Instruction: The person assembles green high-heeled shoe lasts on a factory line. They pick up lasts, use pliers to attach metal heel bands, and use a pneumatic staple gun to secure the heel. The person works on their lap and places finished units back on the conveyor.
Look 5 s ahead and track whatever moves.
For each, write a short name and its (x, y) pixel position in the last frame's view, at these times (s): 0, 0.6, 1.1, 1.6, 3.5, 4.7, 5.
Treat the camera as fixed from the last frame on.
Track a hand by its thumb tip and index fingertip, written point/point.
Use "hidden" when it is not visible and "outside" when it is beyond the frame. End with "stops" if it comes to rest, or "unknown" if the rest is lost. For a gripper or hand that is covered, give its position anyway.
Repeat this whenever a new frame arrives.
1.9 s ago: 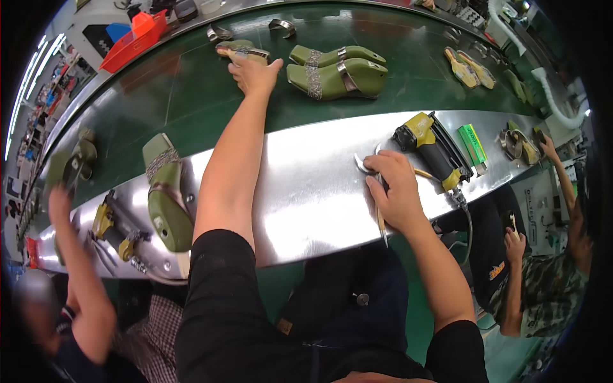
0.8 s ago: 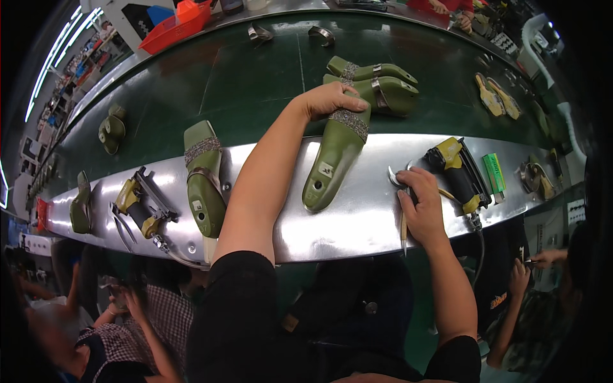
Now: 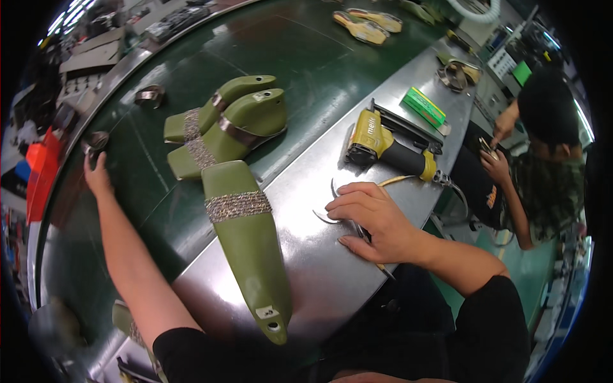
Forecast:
green shoe last with glitter strap: (245, 244) (245, 244) (245, 244) (245, 244) (398, 328) (404, 324) (404, 325)
metallic heel band: (96, 143) (96, 154) (162, 169) (301, 363) (398, 318) (414, 302) (414, 302)
left hand: (102, 152)/(90, 151) (94, 160)/(89, 158) (132, 151)/(143, 142) (209, 239)/(218, 220) (399, 314)/(388, 307) (390, 297)/(386, 285) (389, 297)/(386, 286)
right hand: (347, 239)/(335, 218) (343, 240)/(332, 214) (334, 220)/(328, 198) (284, 310)/(270, 304) (385, 300)/(389, 298) (403, 293)/(397, 284) (403, 294)/(397, 286)

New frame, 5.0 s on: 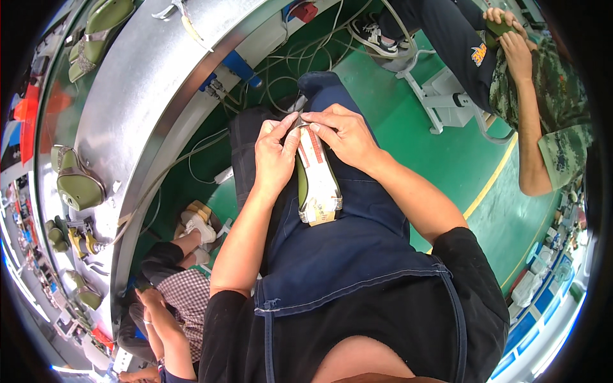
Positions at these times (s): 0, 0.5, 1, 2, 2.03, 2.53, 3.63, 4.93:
metallic heel band: (301, 123) (302, 122) (302, 122) (326, 137) (325, 137) (331, 143) (329, 140) hidden
yellow-handled pliers: (182, 11) (182, 11) (182, 11) hidden hidden hidden (356, 162) (350, 164)
left hand: (298, 132)/(296, 117) (298, 124)/(296, 117) (299, 123)/(297, 116) (326, 179)/(316, 165) (325, 178)/(316, 166) (328, 181)/(321, 168) (326, 178)/(320, 169) unknown
right hand: (315, 128)/(307, 116) (313, 127)/(307, 118) (309, 122)/(308, 117) (309, 171)/(310, 168) (309, 171)/(311, 168) (259, 93)/(266, 57) (383, 177)/(376, 166) (373, 180)/(370, 173)

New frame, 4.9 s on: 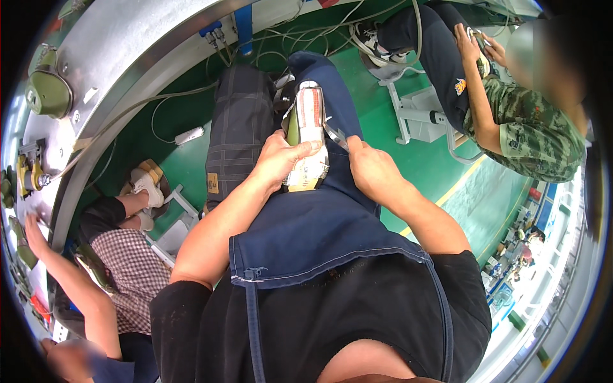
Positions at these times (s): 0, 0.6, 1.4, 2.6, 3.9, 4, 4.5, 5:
metallic heel band: hidden (317, 120) (292, 100) (298, 105) (311, 109) (312, 109) (313, 110) (300, 104)
yellow-handled pliers: (339, 139) (330, 136) (330, 98) (325, 126) (330, 130) (331, 130) (332, 134) (327, 135)
right hand: (358, 158)/(356, 152) (348, 157)/(351, 141) (345, 131)/(336, 89) (356, 139)/(343, 130) (355, 140)/(346, 129) (355, 139)/(347, 130) (362, 140)/(348, 131) (353, 146)/(353, 141)

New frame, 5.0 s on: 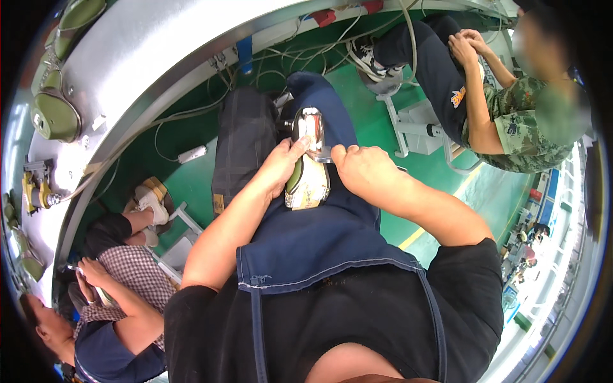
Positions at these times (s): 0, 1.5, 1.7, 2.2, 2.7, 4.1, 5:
green shoe last with glitter strap: (308, 163) (311, 164) (308, 162) (308, 164) (308, 172) (311, 153) (327, 166)
metallic heel band: (300, 126) (299, 126) (296, 125) (296, 127) (298, 126) (306, 116) (331, 215)
yellow-handled pliers: (326, 156) hidden hidden hidden hidden outside outside
yellow and black pneumatic staple gun: hidden (363, 146) (359, 150) (358, 135) (343, 143) hidden hidden
left hand: (306, 136)/(309, 144) (313, 141)/(303, 140) (311, 139)/(300, 138) (316, 145)/(300, 138) (327, 160)/(302, 139) (327, 164)/(308, 126) (329, 167)/(323, 97)
right hand: (351, 165)/(351, 160) (385, 174)/(378, 158) (381, 178)/(374, 164) (380, 166)/(373, 149) (374, 167)/(366, 150) (336, 68)/(330, 52) (347, 219)/(368, 211)

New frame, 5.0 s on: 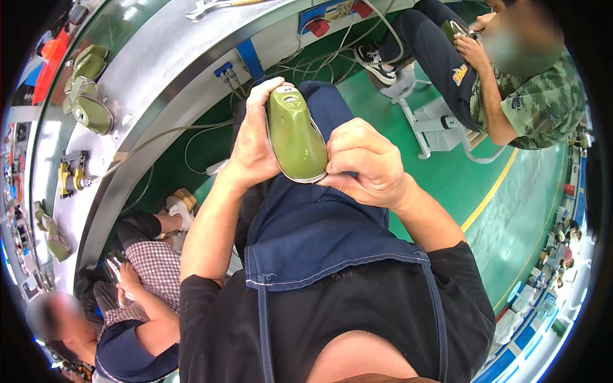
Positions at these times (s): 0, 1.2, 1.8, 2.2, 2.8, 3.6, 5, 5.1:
green shoe last with glitter strap: (295, 134) (304, 143) (293, 149) (275, 138) (105, 89) (112, 43) (101, 21) (101, 21)
green shoe last with glitter strap: (89, 108) (89, 108) (89, 108) (89, 108) (89, 108) (96, 54) (86, 35) (86, 35)
metallic heel band: (305, 179) (304, 134) (293, 131) (289, 152) hidden hidden hidden hidden
left hand: (310, 144)/(281, 77) (318, 167)/(299, 119) (288, 134)/(289, 113) (304, 160)/(268, 101) (149, 118)/(119, 88) (119, 57)/(104, 57) (195, 0)/outside (195, 1)/outside
right hand: (320, 182)/(331, 167) (317, 125)/(309, 107) (300, 151)/(303, 106) (286, 184)/(282, 104) (208, 78)/(192, 41) (241, 10)/outside stops

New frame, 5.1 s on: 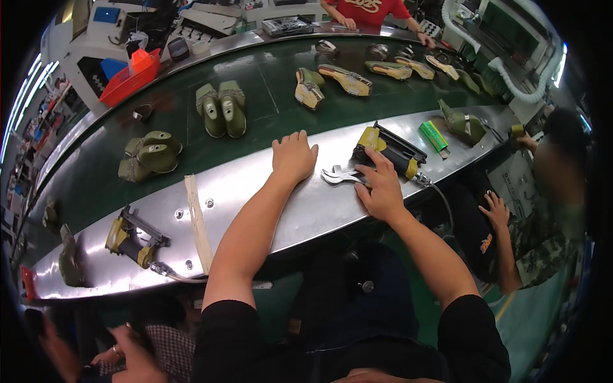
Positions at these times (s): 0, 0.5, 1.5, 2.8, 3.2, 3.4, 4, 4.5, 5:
yellow-handled pliers: (345, 176) (345, 176) (345, 176) (345, 176) (345, 176) (345, 176) (345, 176) (372, 153) (377, 144)
yellow and black pneumatic staple gun: (391, 152) (391, 152) (391, 152) (391, 152) (391, 152) (391, 152) (391, 152) (402, 141) (409, 137)

